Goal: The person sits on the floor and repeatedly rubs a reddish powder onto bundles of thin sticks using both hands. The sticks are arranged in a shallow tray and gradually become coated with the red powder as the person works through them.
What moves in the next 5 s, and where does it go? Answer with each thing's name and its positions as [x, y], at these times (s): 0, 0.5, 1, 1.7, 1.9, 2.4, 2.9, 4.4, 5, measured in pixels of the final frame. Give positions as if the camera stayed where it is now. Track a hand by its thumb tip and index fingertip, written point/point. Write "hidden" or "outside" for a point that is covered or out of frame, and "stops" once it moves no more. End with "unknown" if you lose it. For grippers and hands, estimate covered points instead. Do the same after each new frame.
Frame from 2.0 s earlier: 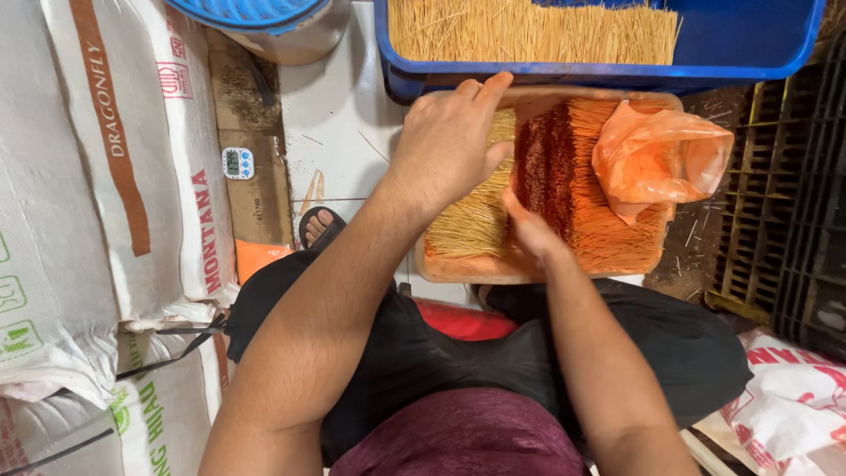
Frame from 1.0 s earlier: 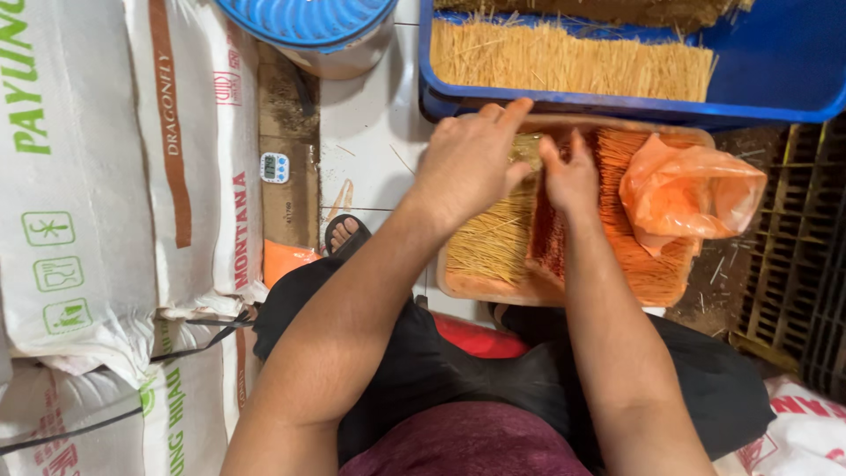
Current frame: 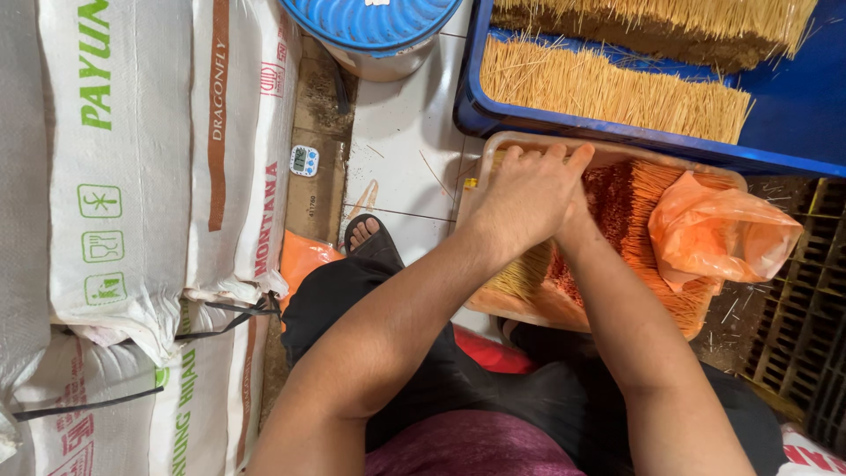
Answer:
bundle of thin pale yellow sticks: [521, 264] [519, 255] [520, 239] [527, 231] [524, 226] [527, 234] [531, 226] [522, 217] [524, 216]
left hand: [554, 197]/[580, 146] [565, 187]/[582, 124] [570, 182]/[576, 118] [564, 192]/[571, 122] [564, 194]/[572, 122] [561, 189]/[569, 122] [518, 184]/[524, 151] [488, 178]/[489, 166] [483, 179]/[486, 164]
right hand: [527, 196]/[529, 170] [529, 172]/[535, 160] [531, 182]/[530, 180] [528, 225]/[531, 228] [528, 217]/[530, 220] [533, 187]/[530, 173] [602, 163]/[608, 158] [566, 239]/[554, 261] [590, 220]/[564, 229]

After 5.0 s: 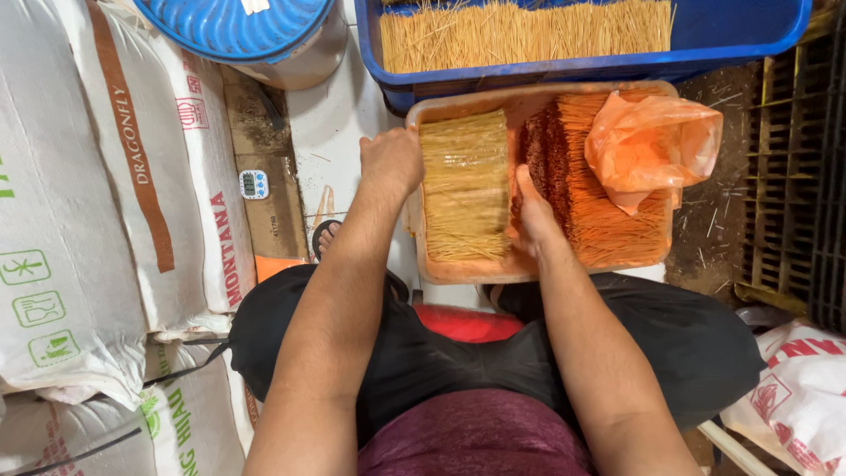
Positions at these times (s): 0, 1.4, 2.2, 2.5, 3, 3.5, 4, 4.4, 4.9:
left hand: [407, 159]/[408, 144] [406, 155]/[409, 145] [406, 153]/[409, 143] [410, 158]/[410, 145] [404, 162]/[407, 148] [410, 161]/[409, 149] [409, 162]/[409, 149] [415, 168]/[410, 144] [425, 180]/[410, 132]
right hand: [525, 171]/[512, 187] [518, 183]/[514, 207] [502, 173]/[504, 195] [508, 160]/[512, 175] [519, 122]/[508, 141] [516, 110]/[519, 115] [521, 101]/[521, 113] [531, 110]/[520, 114] [518, 123]/[508, 129]

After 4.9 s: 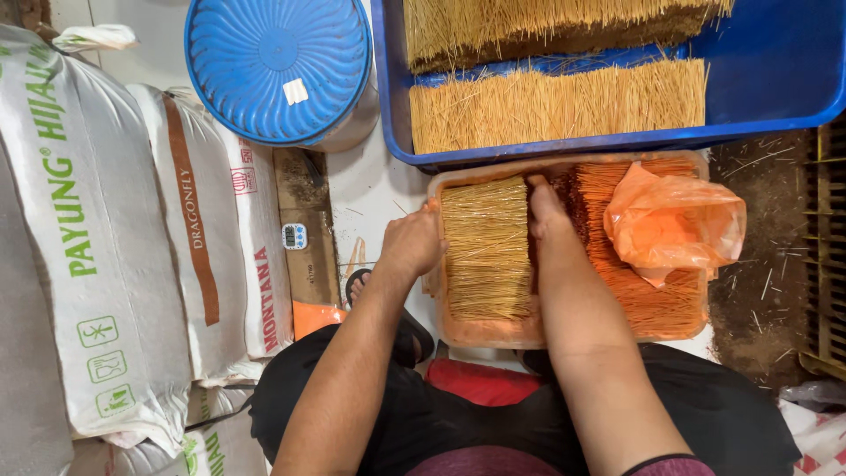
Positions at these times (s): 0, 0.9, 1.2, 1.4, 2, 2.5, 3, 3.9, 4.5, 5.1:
left hand: [442, 244]/[429, 198] [442, 244]/[430, 208] [440, 241]/[433, 220] [437, 238]/[430, 203] [437, 241]/[429, 205] [437, 242]/[427, 199] stops
right hand: [538, 182]/[529, 185] [531, 176]/[526, 182] [528, 171]/[522, 183] [532, 176]/[516, 192] [535, 230]/[536, 237] [523, 250]/[518, 254] [472, 303]/[480, 287] [490, 292]/[493, 285] [491, 253]/[483, 248] [492, 233]/[483, 225]

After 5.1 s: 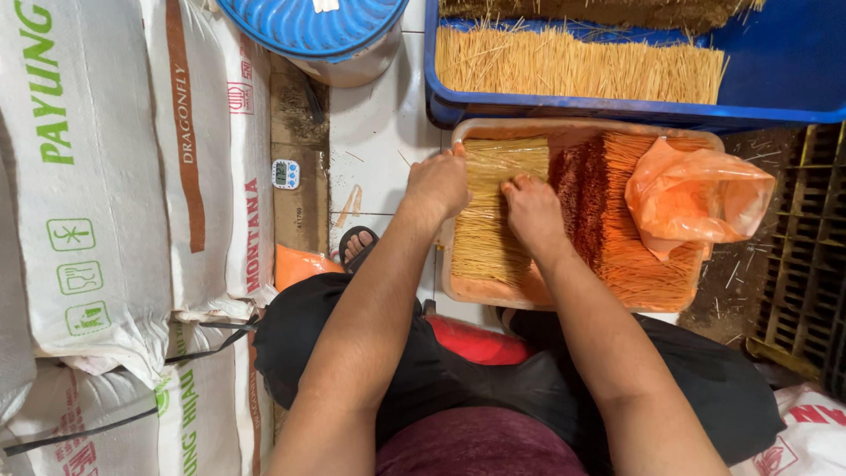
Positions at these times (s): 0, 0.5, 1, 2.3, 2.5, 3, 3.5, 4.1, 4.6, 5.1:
plastic bag of orange powder: [697, 196] [697, 196] [697, 196] [697, 196] [696, 197] [682, 193] [713, 202] [708, 207] stops
left hand: [464, 195]/[456, 147] [462, 191]/[455, 156] [460, 191]/[454, 151] [472, 194]/[458, 168] [472, 196]/[460, 172] [471, 214]/[466, 176] [480, 224]/[479, 176] [474, 209]/[480, 185] [464, 201]/[465, 198] [462, 204]/[463, 198]
right hand: [516, 193]/[507, 184] [516, 171]/[507, 160] [516, 162]/[502, 155] [713, 162]/[725, 151] [696, 200]/[714, 182] [698, 199]/[693, 196] [693, 221]/[690, 217] [683, 222]/[691, 202] [468, 245]/[463, 244] [475, 235]/[476, 249]

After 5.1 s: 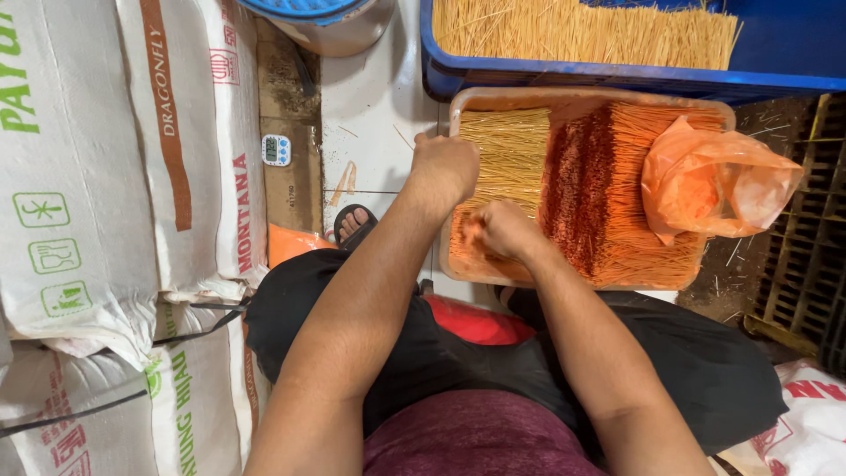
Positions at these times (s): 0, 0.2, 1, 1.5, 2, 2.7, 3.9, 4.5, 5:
right hand: [469, 213]/[471, 228] [473, 222]/[473, 225] [494, 205]/[493, 209] [507, 211]/[506, 207] [517, 224]/[517, 225] [534, 211]/[535, 209] [680, 194]/[684, 185] [650, 199]/[661, 189] [517, 213]/[523, 219]

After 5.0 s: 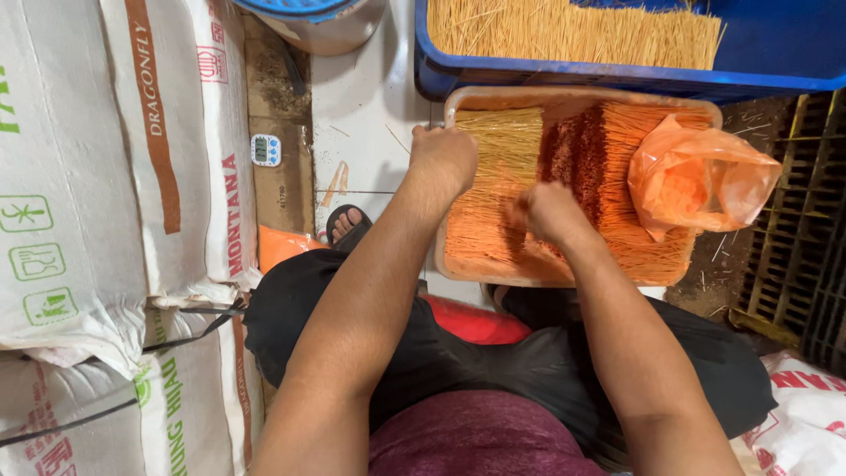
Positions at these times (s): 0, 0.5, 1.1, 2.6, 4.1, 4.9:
plastic bag of orange powder: [701, 177] [701, 177] [701, 177] [701, 177] [674, 170] [700, 179]
right hand: [510, 211]/[516, 217] [530, 208]/[528, 202] [506, 182]/[500, 190] [499, 195]/[493, 194] [674, 172]/[681, 163] [550, 125]/[537, 135]

